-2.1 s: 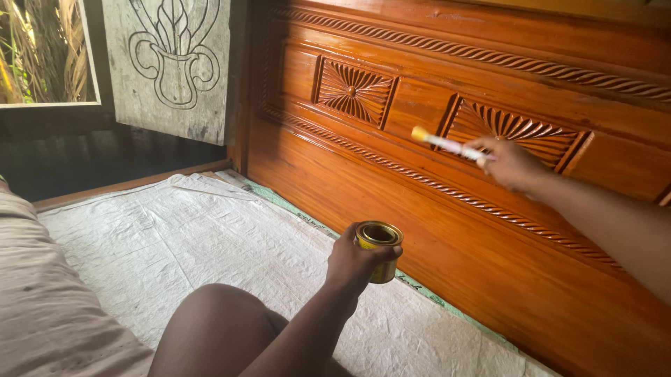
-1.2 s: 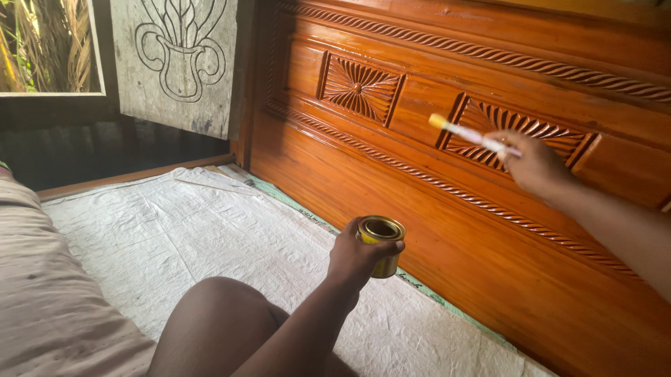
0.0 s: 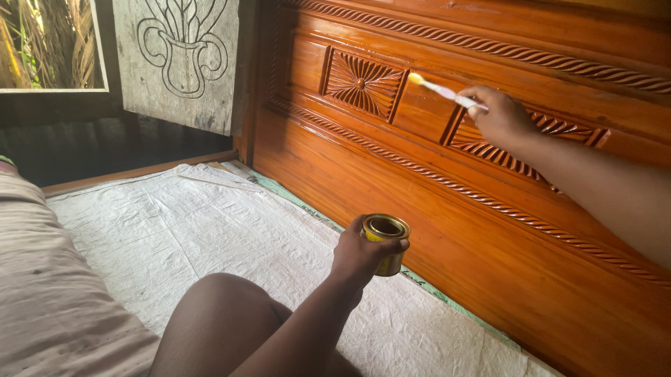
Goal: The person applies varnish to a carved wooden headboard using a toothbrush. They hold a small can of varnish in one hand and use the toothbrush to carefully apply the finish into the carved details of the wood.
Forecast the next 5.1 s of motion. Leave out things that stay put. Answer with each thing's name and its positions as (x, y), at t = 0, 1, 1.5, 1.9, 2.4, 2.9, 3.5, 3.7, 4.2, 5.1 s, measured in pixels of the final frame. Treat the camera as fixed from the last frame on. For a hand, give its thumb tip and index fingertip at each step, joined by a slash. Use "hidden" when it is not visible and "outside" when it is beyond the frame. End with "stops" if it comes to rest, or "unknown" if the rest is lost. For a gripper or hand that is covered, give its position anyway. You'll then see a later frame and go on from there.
small yellow varnish can: (384, 245) (383, 247) (385, 249) (401, 266) (427, 292) (426, 290) (418, 277) (431, 266) (513, 260) outside
white toothbrush with yellow head: (450, 94) (446, 117) (438, 205) (449, 283) (466, 306) (466, 304) (465, 296) (482, 287) (578, 283) outside
left hand: (405, 246)/(385, 224) (404, 245)/(383, 224) (405, 249)/(387, 229) (422, 273)/(407, 247) (439, 321)/(438, 279) (443, 314)/(438, 276) (441, 293)/(426, 258) (455, 278)/(440, 250) (555, 270)/(523, 239) outside
right hand: (465, 115)/(457, 103) (465, 132)/(457, 118) (473, 224)/(461, 223) (485, 296)/(484, 309) (483, 306)/(484, 310) (491, 301)/(490, 312) (487, 303)/(481, 302) (504, 299)/(498, 296) (640, 328)/(619, 307) outside

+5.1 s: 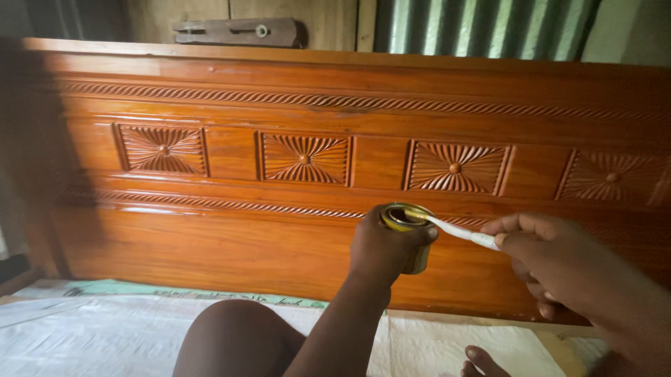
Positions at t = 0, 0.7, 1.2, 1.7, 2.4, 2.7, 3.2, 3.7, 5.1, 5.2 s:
small yellow varnish can: (407, 238) (458, 264) (459, 251) (437, 251) (422, 258) (411, 259) (393, 269) (389, 271) (390, 279) (390, 278)
white toothbrush with yellow head: (464, 234) (519, 262) (514, 258) (490, 252) (476, 257) (455, 266) (442, 272) (459, 259) (442, 180) (444, 199)
left hand: (435, 233)/(412, 216) (485, 261)/(469, 241) (487, 252)/(467, 233) (458, 248)/(443, 234) (440, 257)/(426, 241) (428, 259)/(416, 244) (408, 271)/(398, 254) (403, 273)/(395, 257) (405, 279)/(395, 264) (404, 278)/(395, 263)
right hand: (505, 242)/(500, 241) (558, 265)/(552, 271) (554, 266)/(543, 269) (516, 265)/(508, 264) (504, 270)/(495, 271) (477, 276)/(472, 278) (464, 277)/(463, 302) (480, 267)/(467, 280) (470, 196)/(463, 189) (467, 210)/(461, 206)

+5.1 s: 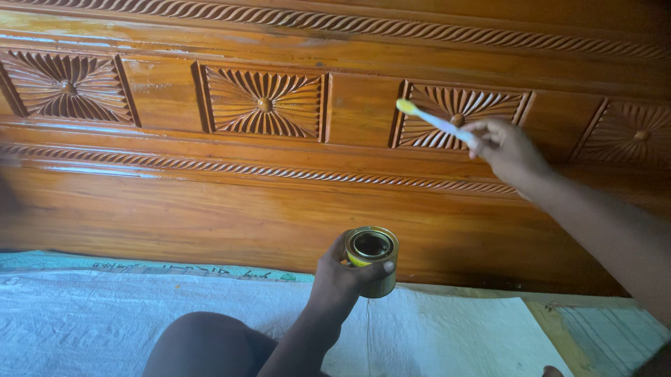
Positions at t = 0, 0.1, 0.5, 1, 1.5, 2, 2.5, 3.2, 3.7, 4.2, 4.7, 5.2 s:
small yellow varnish can: (371, 262) (371, 261) (370, 262) (369, 263) (365, 260) (362, 259) (363, 260) (369, 231) (389, 208) (373, 169) (370, 150) (372, 168)
white toothbrush with yellow head: (440, 124) (439, 149) (437, 134) (392, 138) (367, 117) (373, 129) (384, 103) (386, 101) (385, 102) (387, 106) (389, 102) (432, 117)
left hand: (392, 265)/(378, 240) (391, 264)/(378, 239) (391, 265)/(378, 240) (388, 267)/(375, 239) (383, 263)/(371, 236) (380, 263)/(368, 236) (382, 263)/(371, 237) (388, 233)/(375, 209) (411, 210)/(394, 183) (393, 163)/(377, 144) (393, 141)/(377, 124) (391, 163)/(374, 144)
right hand: (474, 147)/(465, 137) (467, 165)/(459, 158) (470, 158)/(461, 148) (421, 149)/(412, 142) (388, 128)/(386, 120) (402, 139)/(394, 132) (417, 117)/(410, 110) (415, 115)/(410, 105) (409, 115)/(406, 107) (414, 120)/(411, 111) (416, 118)/(413, 110) (460, 134)/(454, 131)

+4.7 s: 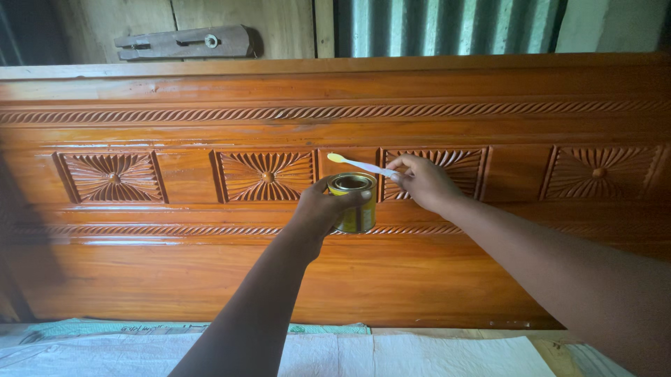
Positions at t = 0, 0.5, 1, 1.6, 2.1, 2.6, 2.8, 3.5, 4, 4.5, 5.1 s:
small yellow varnish can: (352, 203) (357, 218) (371, 230) (363, 236) (363, 231) (362, 222) (362, 222) (367, 220) (365, 246) stops
white toothbrush with yellow head: (370, 168) (407, 176) (407, 173) (420, 161) (425, 173) (450, 172) (448, 173) (436, 171) (423, 163) (423, 166) (427, 162)
left hand: (366, 195)/(357, 184) (369, 212)/(358, 200) (385, 226)/(373, 214) (377, 232)/(366, 217) (376, 226)/(367, 213) (374, 214)/(351, 201) (374, 214)/(341, 204) (383, 211)/(346, 199) (383, 239)/(343, 224) stops
right hand: (392, 178)/(391, 172) (430, 187)/(426, 186) (427, 188)/(425, 182) (443, 169)/(441, 172) (443, 174)/(444, 176) (469, 178)/(471, 180) (469, 179)/(470, 181) (458, 177)/(459, 177) (444, 171)/(444, 175) (443, 173)/(443, 176) (450, 173)/(449, 176)

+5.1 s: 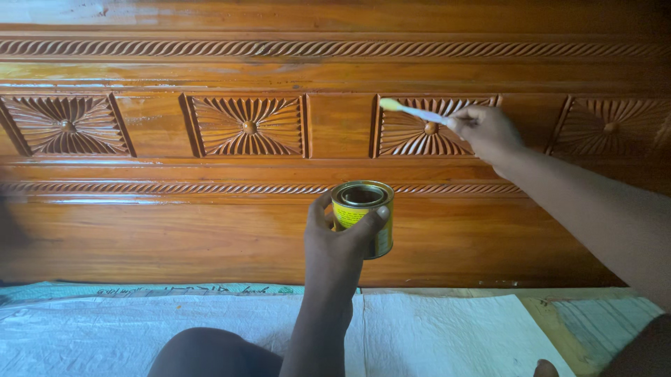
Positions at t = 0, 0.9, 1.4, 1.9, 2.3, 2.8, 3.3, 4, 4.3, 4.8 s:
white toothbrush with yellow head: (428, 115) (457, 132) (451, 140) (423, 128) (456, 135) (460, 136) (421, 135) (426, 140) (457, 133) (430, 137)
right hand: (454, 128)/(451, 131) (482, 147)/(479, 146) (471, 157)/(467, 155) (443, 132)/(444, 134) (478, 143)/(479, 143) (484, 143)/(486, 146) (444, 140)/(444, 139) (448, 144)/(449, 142) (479, 137)/(481, 136) (449, 138)/(450, 134)

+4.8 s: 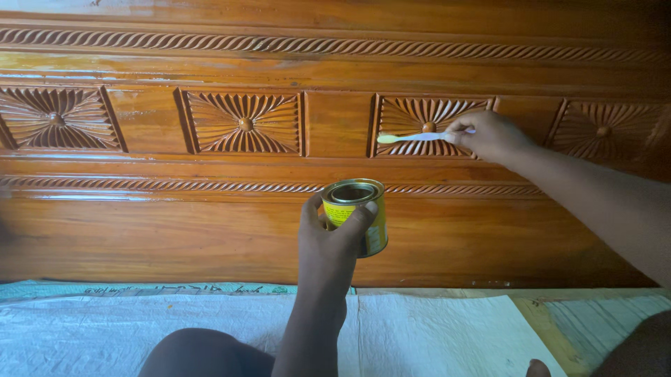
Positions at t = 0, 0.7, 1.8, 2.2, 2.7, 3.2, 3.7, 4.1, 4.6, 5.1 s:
small yellow varnish can: (355, 217) (379, 180) (374, 200) (366, 207) (355, 204) (381, 192) (380, 200) (376, 201) (381, 208) (365, 211)
white toothbrush with yellow head: (426, 136) (446, 140) (441, 150) (389, 168) (417, 149) (404, 131) (428, 162) (417, 175) (412, 186) (418, 193)
left hand: (372, 206)/(332, 192) (397, 166)/(362, 152) (386, 185)/(360, 178) (378, 191)/(354, 183) (368, 190)/(350, 181) (392, 180)/(378, 167) (393, 194)/(370, 173) (389, 197)/(366, 177) (395, 208)/(370, 183) (379, 202)/(349, 186)
right hand: (445, 138)/(446, 134) (468, 147)/(471, 148) (467, 156)/(453, 181) (418, 177)/(410, 201) (445, 159)/(435, 180) (433, 139)/(429, 153) (456, 146)/(466, 155) (435, 162)/(448, 170) (423, 172)/(440, 181) (443, 190)/(451, 204)

